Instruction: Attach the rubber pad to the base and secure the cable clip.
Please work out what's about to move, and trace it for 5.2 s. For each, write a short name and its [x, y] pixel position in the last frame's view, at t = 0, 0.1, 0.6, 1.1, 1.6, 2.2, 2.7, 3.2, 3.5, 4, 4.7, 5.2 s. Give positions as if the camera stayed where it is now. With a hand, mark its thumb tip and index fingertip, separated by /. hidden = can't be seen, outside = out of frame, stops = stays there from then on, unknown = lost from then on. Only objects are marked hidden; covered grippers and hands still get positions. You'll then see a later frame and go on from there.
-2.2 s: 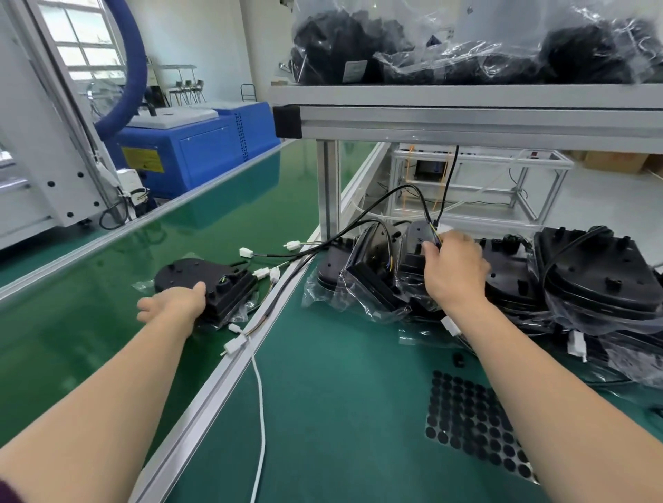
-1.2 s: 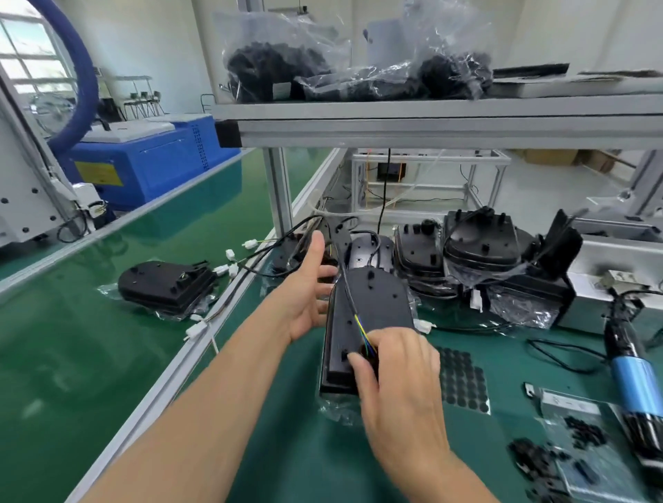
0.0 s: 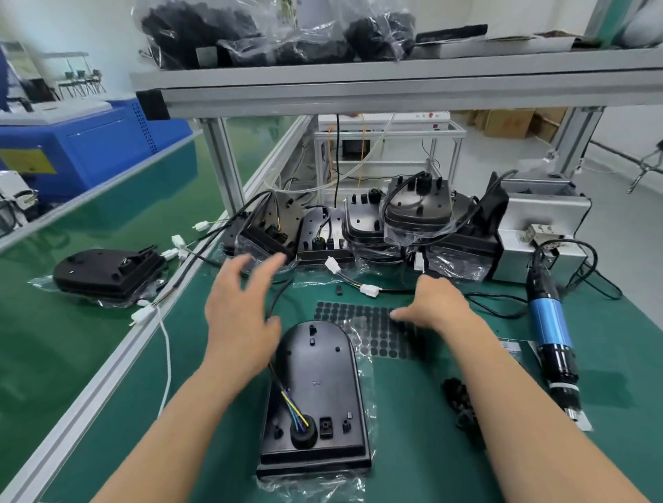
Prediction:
sheet of round black rubber pads: [368, 330] [368, 330] [395, 341] [389, 335] [379, 325] [380, 329] stops
left hand: [269, 312]/[276, 254] [286, 305]/[320, 286] [399, 332]/[394, 305] [394, 307]/[399, 304] [384, 295]/[383, 298] [384, 303]/[381, 308] [381, 298]/[380, 304] [385, 299]/[380, 303] [385, 299]/[383, 299] [384, 302]/[382, 303] [389, 306]/[383, 307] [387, 306]/[385, 310]
right hand: [392, 312]/[420, 298] [390, 324]/[421, 298] [421, 323]/[427, 301] [399, 322]/[401, 312] [397, 302]/[394, 289] [390, 307]/[387, 304] [394, 311]/[390, 302] [393, 308]/[395, 303] [392, 310]/[390, 307] [392, 310]/[391, 308] [394, 317]/[398, 306] [395, 311]/[398, 312]

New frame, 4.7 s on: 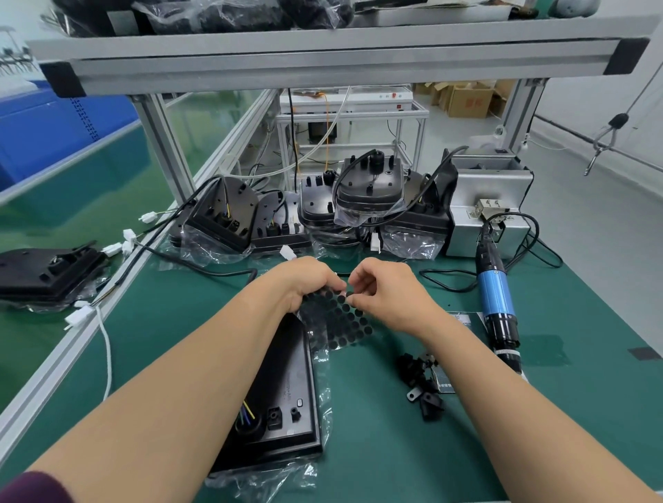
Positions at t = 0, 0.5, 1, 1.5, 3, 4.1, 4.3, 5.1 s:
small round black rubber pad: hidden [346, 294] [318, 289] [241, 371] [238, 382] [240, 380] [240, 381] hidden
left hand: [344, 289]/[340, 291] [342, 289]/[340, 293] [320, 266]/[314, 248] [216, 386]/[220, 393] [215, 407]/[225, 394] [215, 409]/[230, 388] [214, 411]/[232, 391] [168, 415]/[185, 407]
right hand: [348, 299]/[351, 288] [348, 294]/[351, 294] [322, 288]/[326, 295] [247, 366]/[264, 370] [234, 365]/[242, 374] [233, 366]/[240, 375] [234, 367]/[237, 375] [229, 377]/[228, 342]

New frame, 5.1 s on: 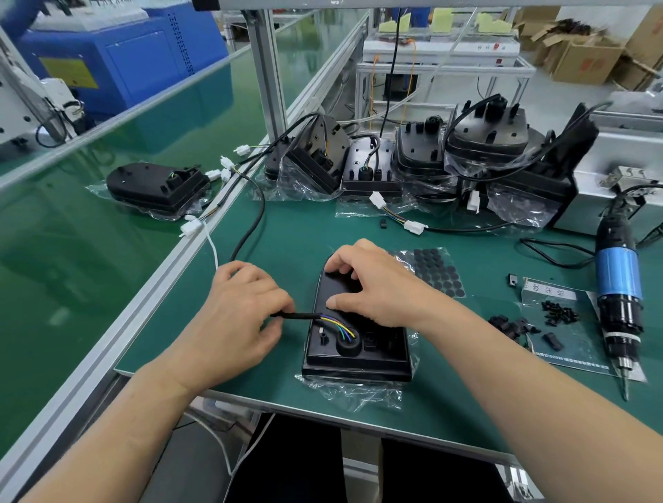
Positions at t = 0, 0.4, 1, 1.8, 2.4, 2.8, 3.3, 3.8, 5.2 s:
small black cable clip: hidden hidden hidden hidden [499, 309] [510, 306] [513, 307] [515, 279] [398, 298]
left hand: [274, 320]/[287, 317] [286, 266]/[300, 266] [381, 282]/[399, 274] [383, 301]/[416, 301] [461, 298]/[469, 273] [521, 314]/[519, 308] [509, 313]/[512, 307] [502, 299]/[509, 291] [368, 298]/[375, 297]
right hand: [326, 300]/[326, 269] [350, 259]/[343, 257] [408, 238]/[392, 232] [479, 324]/[490, 316] [493, 297]/[496, 300] [508, 314]/[507, 301] [517, 314]/[519, 303] [528, 275]/[533, 268] [398, 301]/[401, 303]

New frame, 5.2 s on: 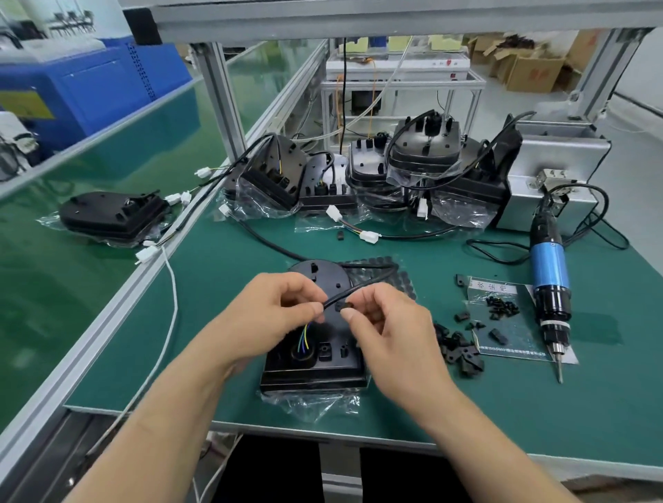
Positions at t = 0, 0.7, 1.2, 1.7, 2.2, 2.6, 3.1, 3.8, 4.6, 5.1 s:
small black cable clip: [343, 306] [331, 300] [325, 298] [337, 298] [325, 312] [336, 314] [335, 317] [329, 309] stops
small black screw: hidden hidden hidden hidden hidden hidden [431, 284] [328, 295] stops
left hand: [318, 308]/[324, 307] [328, 313]/[331, 304] [329, 308]/[316, 309] [335, 302]/[340, 292] [334, 314]/[340, 316] [337, 319]/[345, 318] [335, 322]/[344, 318] [327, 312]/[329, 311] [324, 314]/[329, 306] [327, 312]/[330, 304]
right hand: [344, 309]/[345, 310] [323, 308]/[341, 290] [333, 306]/[338, 287] [337, 288]/[350, 297] [504, 278]/[507, 279] [481, 284]/[476, 277] [441, 272]/[431, 272] [329, 284]/[334, 288] [329, 298]/[335, 294] [326, 299]/[330, 290]

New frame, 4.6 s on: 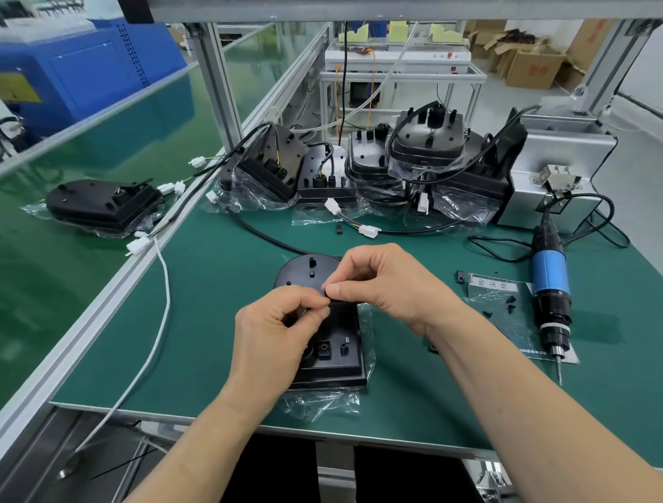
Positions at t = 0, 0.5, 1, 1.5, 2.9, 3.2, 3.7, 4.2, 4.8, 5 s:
black plastic base with cable: [319, 325] [319, 325] [319, 325] [311, 319] [327, 310] [336, 314] [340, 316] [342, 323] stops
small black cable clip: [327, 302] [330, 304] [345, 316] [316, 361] [328, 351] [334, 354] [338, 351] [345, 357] stops
blue and black electric screwdriver: [550, 272] [550, 272] [550, 272] [550, 272] [550, 272] [550, 272] [550, 272] [550, 272] [577, 229] [518, 207]
left hand: [322, 310]/[328, 302] [326, 309]/[329, 300] [333, 362]/[327, 295] [317, 372]/[316, 346] [318, 348]/[327, 329] [329, 350]/[337, 349] [350, 362]/[352, 345] [348, 359]/[348, 353] [352, 359]/[354, 347] [351, 358]/[355, 346]
right hand: [328, 294]/[334, 290] [325, 296]/[329, 286] [343, 310]/[348, 311] [322, 363]/[317, 360] [332, 353]/[336, 350] [338, 350]/[354, 356] [340, 349]/[358, 325] [491, 262]/[532, 241] [551, 219]/[547, 229] [491, 176]/[482, 181]

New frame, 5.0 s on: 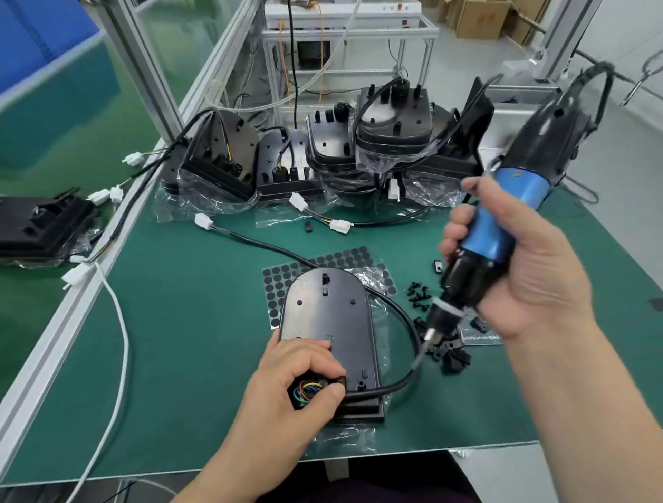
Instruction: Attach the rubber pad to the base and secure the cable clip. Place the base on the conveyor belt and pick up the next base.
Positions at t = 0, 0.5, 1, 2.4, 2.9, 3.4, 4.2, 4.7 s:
blue and black electric screwdriver: [504, 215] [414, 249] [404, 257] [366, 254] [357, 282] [358, 278] [500, 205] [491, 253]
left hand: [342, 385]/[345, 373] [344, 386]/[344, 369] [345, 389]/[344, 372] [344, 388]/[342, 381] [346, 390]/[341, 373] [342, 393]/[339, 376] [298, 409]/[323, 339] [328, 346]/[280, 301]
right hand: [478, 186]/[463, 183] [355, 227]/[367, 217] [345, 238]/[359, 215] [299, 254]/[321, 226] [291, 287]/[314, 263] [292, 294]/[308, 269] [468, 196]/[498, 196] [471, 262]/[519, 221]

